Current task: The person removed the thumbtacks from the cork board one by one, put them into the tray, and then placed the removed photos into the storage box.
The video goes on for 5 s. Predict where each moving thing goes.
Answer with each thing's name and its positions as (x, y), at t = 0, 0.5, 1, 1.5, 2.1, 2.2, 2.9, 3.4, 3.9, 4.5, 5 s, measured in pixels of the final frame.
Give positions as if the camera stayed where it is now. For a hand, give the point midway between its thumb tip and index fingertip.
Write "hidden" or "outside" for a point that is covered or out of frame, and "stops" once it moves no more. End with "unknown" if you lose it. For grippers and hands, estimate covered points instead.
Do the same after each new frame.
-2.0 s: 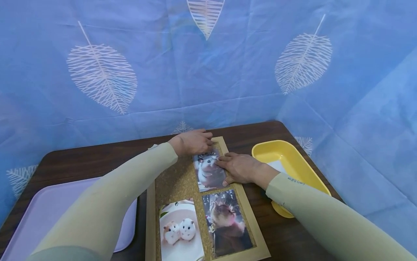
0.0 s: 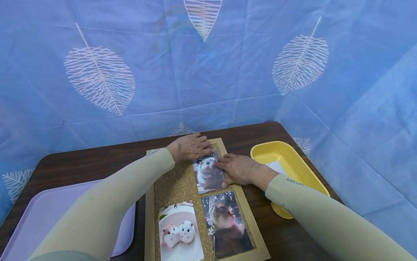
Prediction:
left hand: (210, 151) (210, 151) (212, 151) (212, 151) (211, 151) (211, 151) (211, 151) (211, 150) (208, 148) (206, 146) (198, 143)

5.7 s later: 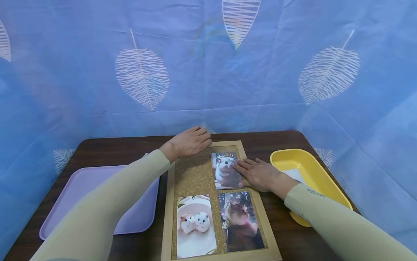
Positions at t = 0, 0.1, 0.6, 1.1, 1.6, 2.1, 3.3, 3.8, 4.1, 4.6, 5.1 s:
small metal thumbtack: hidden hidden hidden hidden (151, 155) (132, 168) hidden hidden hidden (123, 182) (123, 182)
left hand: (210, 143) (209, 143) (198, 145) (181, 149) (155, 155) (135, 170) (127, 181) (133, 173) (149, 166) (193, 158) (209, 158)

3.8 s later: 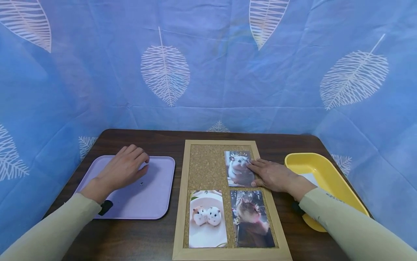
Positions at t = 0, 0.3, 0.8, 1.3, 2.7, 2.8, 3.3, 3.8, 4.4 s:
left hand: (152, 165) (167, 159) (210, 154) (225, 156) unknown
right hand: (254, 174) (254, 174) (253, 171) (254, 166) (262, 130) (263, 129) (257, 132) (259, 132) (256, 141)

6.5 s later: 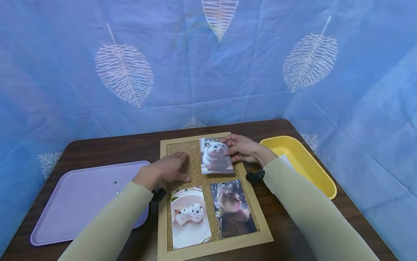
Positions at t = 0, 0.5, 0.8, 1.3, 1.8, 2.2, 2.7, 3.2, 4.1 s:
photo of a single white hamster: (216, 156) (217, 157) (221, 156) (227, 161) (230, 160) (237, 159) (261, 161) (298, 160) (289, 174)
left hand: (194, 166) (189, 178) (189, 187) (190, 191) (190, 191) unknown
right hand: (228, 147) (227, 148) (232, 148) (239, 150) (242, 149) (248, 148) (271, 148) (304, 147) (294, 161)

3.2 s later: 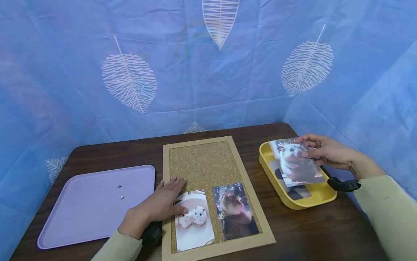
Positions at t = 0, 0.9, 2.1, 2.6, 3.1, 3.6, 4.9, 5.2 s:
photo of a single white hamster: (298, 162) (290, 175) (289, 180) (288, 180) (289, 180) (284, 182) stops
right hand: (303, 149) (294, 163) (291, 167) (290, 167) (292, 164) (293, 160) (219, 181) (211, 192)

